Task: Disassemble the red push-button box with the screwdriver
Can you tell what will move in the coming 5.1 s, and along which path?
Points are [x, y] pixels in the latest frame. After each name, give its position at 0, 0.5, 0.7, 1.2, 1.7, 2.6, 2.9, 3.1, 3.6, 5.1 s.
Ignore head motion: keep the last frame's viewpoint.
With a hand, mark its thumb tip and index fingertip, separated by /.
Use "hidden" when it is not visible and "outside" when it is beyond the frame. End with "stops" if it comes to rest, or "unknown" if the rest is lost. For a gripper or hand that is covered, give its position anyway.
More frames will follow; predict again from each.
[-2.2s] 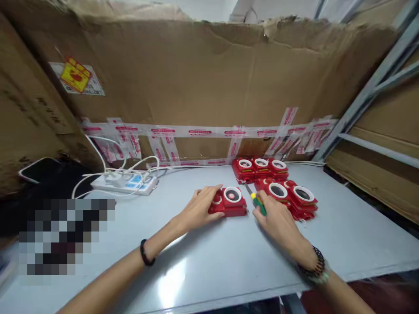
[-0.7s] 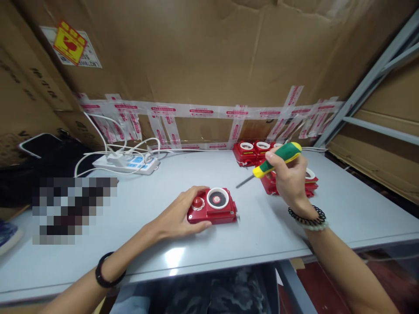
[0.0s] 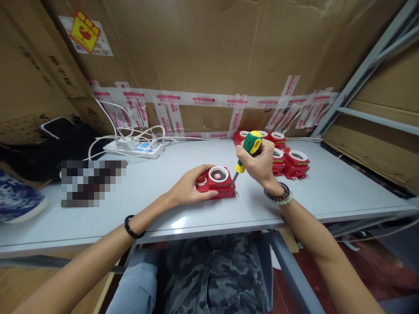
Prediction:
right hand: [238, 146]/[249, 155] [231, 146]/[246, 155] [227, 146]/[241, 156] [231, 146]/[240, 132] [236, 152]/[238, 137] [225, 152]/[226, 142] [229, 142]/[236, 144] [235, 158]/[232, 150] [244, 153]/[244, 145] [238, 156]/[232, 142]

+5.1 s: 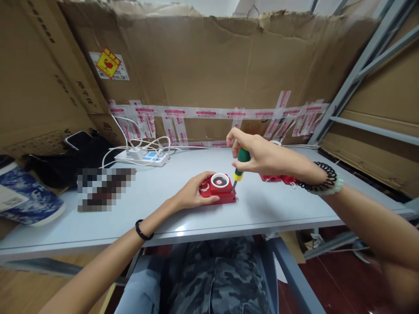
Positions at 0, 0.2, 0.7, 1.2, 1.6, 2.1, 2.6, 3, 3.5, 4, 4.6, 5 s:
red push-button box: [218, 188] [218, 189] [217, 188] [217, 189] [217, 189] [218, 188] [218, 189] [218, 188] [211, 181] stops
green and yellow screwdriver: [240, 167] [238, 166] [239, 165] [241, 166] [242, 167] [237, 165] [239, 162] [245, 157] [234, 170] [237, 171] [246, 168] [242, 179]
small metal screw: hidden hidden hidden hidden hidden hidden hidden [233, 191] [222, 202] [222, 203] [219, 202] [218, 202]
left hand: [219, 199]/[220, 176] [219, 199]/[220, 176] [218, 199]/[219, 176] [218, 199]/[220, 176] [219, 198]/[220, 176] [219, 198]/[219, 177] [219, 198]/[220, 176] [219, 198]/[219, 176] [213, 188]/[212, 167] [211, 192]/[210, 165] [220, 204]/[218, 202] [213, 192]/[210, 163]
right hand: [236, 164]/[230, 152] [233, 169]/[230, 155] [233, 163]/[234, 148] [237, 163]/[235, 146] [237, 165]/[233, 146] [236, 165]/[234, 149] [236, 165]/[232, 145] [243, 158]/[244, 138] [232, 169]/[235, 153] [233, 168]/[240, 158] [243, 163]/[248, 152] [234, 187]/[233, 184]

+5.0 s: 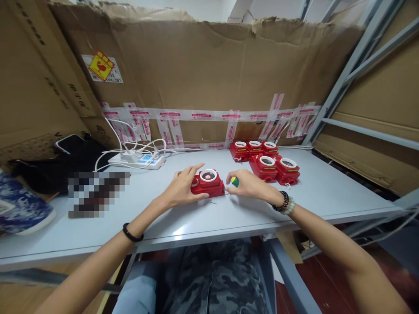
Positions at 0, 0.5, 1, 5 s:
red push-button box: [207, 183] [185, 160] [182, 164] [202, 185]
green and yellow screwdriver: [236, 181] [224, 187] [221, 185] hidden
small T-shaped metal hammer with string: hidden [203, 194] [202, 189] [217, 213]
left hand: [208, 194]/[205, 165] [190, 168]/[178, 148] [187, 170]/[175, 151] unknown
right hand: [229, 189]/[228, 186] [219, 194]/[215, 186] [218, 190]/[215, 189] unknown

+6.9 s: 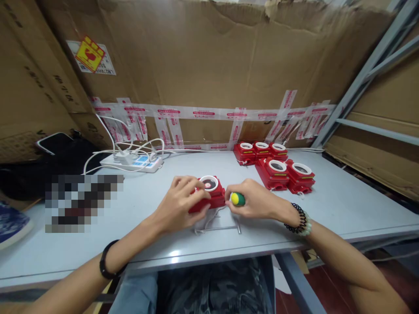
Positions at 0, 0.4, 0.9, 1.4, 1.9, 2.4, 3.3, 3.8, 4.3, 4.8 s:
red push-button box: [206, 194] [206, 193] [207, 195] [207, 193] [208, 196] [210, 197] [212, 204] stops
green and yellow screwdriver: [241, 199] [240, 203] [242, 217] [236, 210] [234, 220] [231, 229] [242, 163] [228, 160] [225, 160] [229, 162]
small T-shaped metal hammer with string: [221, 229] [221, 229] [221, 229] [221, 229] [221, 229] [211, 240] [221, 238] stops
left hand: [208, 204]/[209, 198] [212, 216]/[208, 218] [207, 202]/[211, 189] [207, 206]/[209, 178] [208, 210]/[210, 180] [209, 212]/[212, 182] [212, 217]/[215, 186] stops
right hand: [230, 204]/[227, 205] [236, 206]/[235, 207] [239, 227]/[235, 228] [227, 215]/[226, 215] [230, 229]/[228, 229] [227, 240]/[229, 239] [239, 135]/[244, 149] [218, 150]/[226, 149] [214, 151]/[222, 151] [226, 161]/[225, 157]

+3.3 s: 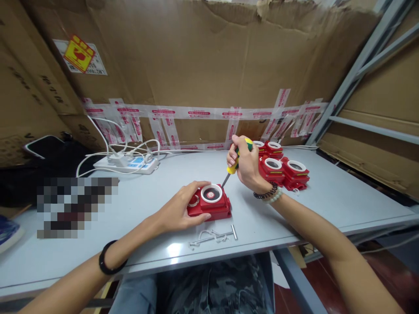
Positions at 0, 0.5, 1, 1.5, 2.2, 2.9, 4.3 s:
green and yellow screwdriver: [237, 160] [223, 159] [219, 159] [224, 160] [222, 159] [230, 157] [232, 159]
right hand: [233, 133]/[238, 147] [213, 149]/[221, 147] [209, 150]/[217, 149] [221, 160]/[220, 155] [219, 161]/[214, 145] [224, 158]/[225, 141] [221, 159]/[219, 133]

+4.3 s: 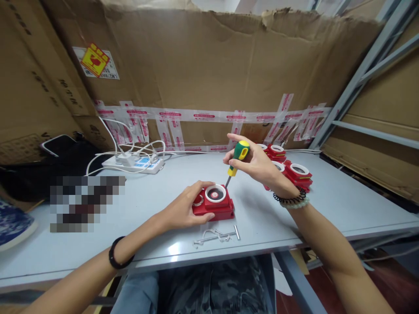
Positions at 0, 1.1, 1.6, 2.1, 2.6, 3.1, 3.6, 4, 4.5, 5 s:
green and yellow screwdriver: [236, 160] [226, 159] [229, 159] [233, 161] [238, 160] [231, 160] [234, 161] [236, 162] [252, 158] [233, 182]
right hand: [226, 160]/[225, 136] [222, 162]/[223, 149] [223, 160]/[224, 150] [223, 162]/[229, 147] [233, 165]/[234, 137] [225, 166]/[227, 147] [223, 165]/[234, 155] [229, 167]/[233, 146] [235, 153]/[238, 148] [230, 190]/[238, 188]

